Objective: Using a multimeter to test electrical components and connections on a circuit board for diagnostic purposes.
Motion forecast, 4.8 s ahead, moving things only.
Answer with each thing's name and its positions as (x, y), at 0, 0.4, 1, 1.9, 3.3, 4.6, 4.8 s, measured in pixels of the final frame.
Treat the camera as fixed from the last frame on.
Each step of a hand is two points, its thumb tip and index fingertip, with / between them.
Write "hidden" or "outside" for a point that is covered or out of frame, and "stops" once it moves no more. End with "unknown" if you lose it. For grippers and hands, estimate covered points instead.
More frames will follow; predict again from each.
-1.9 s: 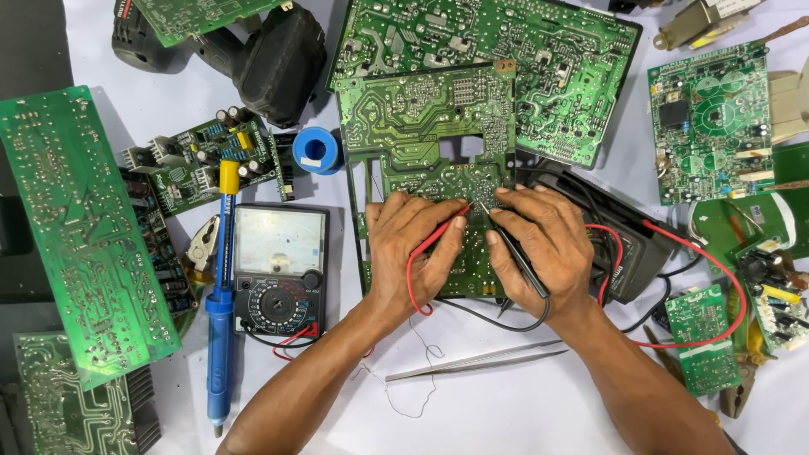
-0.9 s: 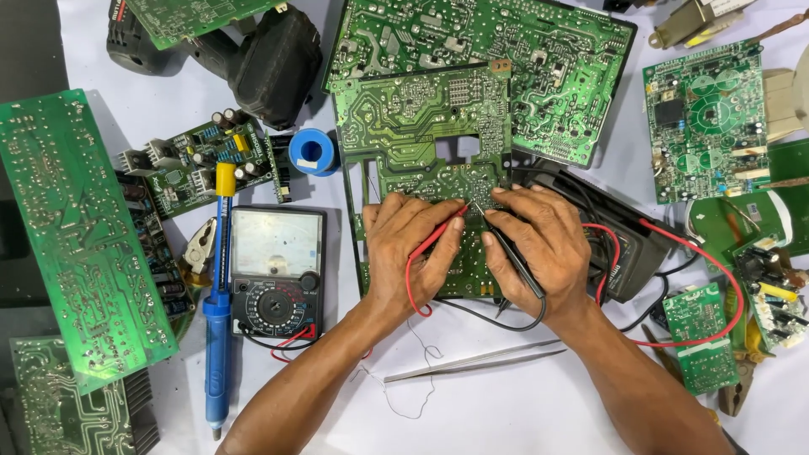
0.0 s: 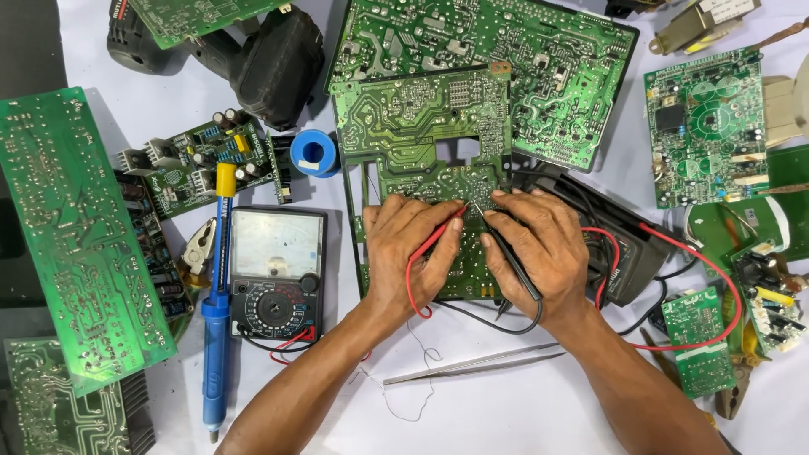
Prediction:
red multimeter probe: (439, 230) (439, 232) (437, 235) (438, 238) (435, 240) (430, 236) (422, 238)

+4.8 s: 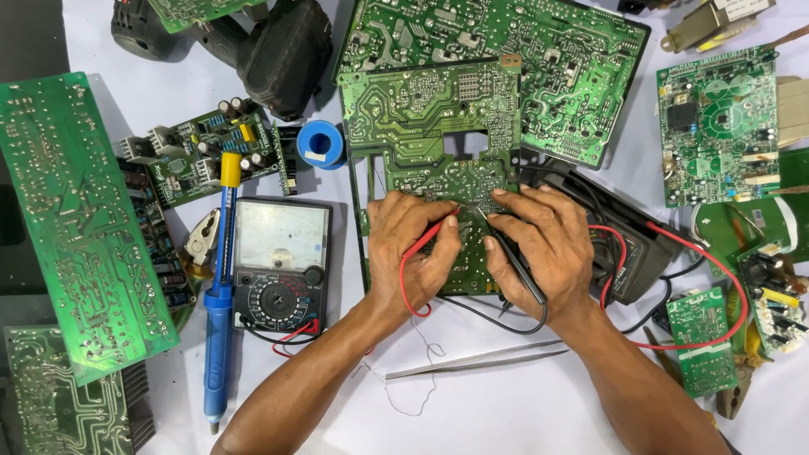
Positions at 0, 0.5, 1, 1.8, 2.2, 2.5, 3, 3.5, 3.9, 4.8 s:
red multimeter probe: (430, 233) (439, 233) (439, 232) (437, 234) (440, 233) (442, 232) (445, 233) (441, 234) (438, 233) (417, 253)
left hand: (454, 218)/(460, 212) (462, 221)/(465, 214) (465, 221)/(469, 215) (464, 222)/(466, 216) (464, 222)/(468, 216) (468, 223)/(473, 216) (472, 223)/(475, 214) (468, 221)/(473, 215) (464, 223)/(469, 216) (444, 237)/(446, 225)
right hand: (488, 234)/(488, 220) (486, 234)/(489, 223) (487, 237)/(489, 224) (487, 234)/(492, 223) (486, 240)/(491, 230) (488, 237)/(491, 230) (491, 238)/(495, 231) (489, 238)/(493, 230) (486, 239)/(488, 229) (480, 251)/(484, 240)

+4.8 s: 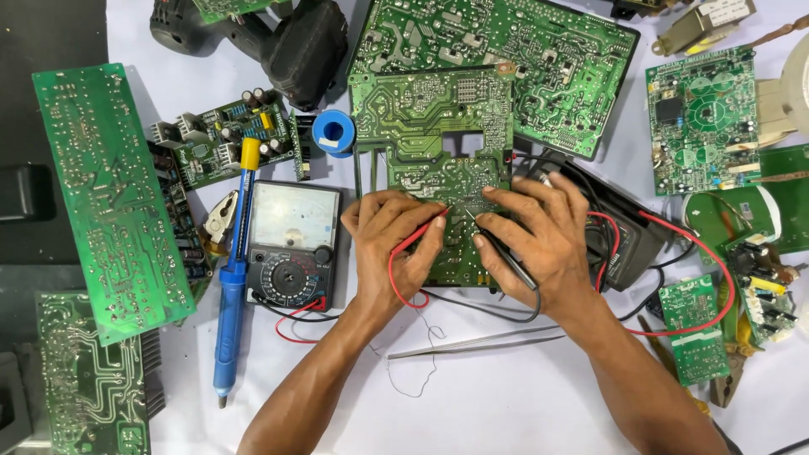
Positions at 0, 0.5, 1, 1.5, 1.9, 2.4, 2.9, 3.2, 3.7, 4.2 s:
black multimeter probe: (506, 254) (493, 247) (492, 248) (475, 251) (482, 246) stops
left hand: (444, 217)/(446, 207) (438, 220)/(440, 213) (438, 217)/(441, 209) (439, 218)/(440, 207) (439, 217)/(441, 206) (437, 216)/(441, 206) (435, 215)/(438, 204) (437, 214)/(439, 202) (432, 212)/(434, 201) (429, 216)/(432, 217)
right hand: (477, 233)/(482, 223) (460, 219)/(466, 211) (462, 225)/(463, 218) (453, 229)/(460, 216) (457, 219)/(458, 210) stops

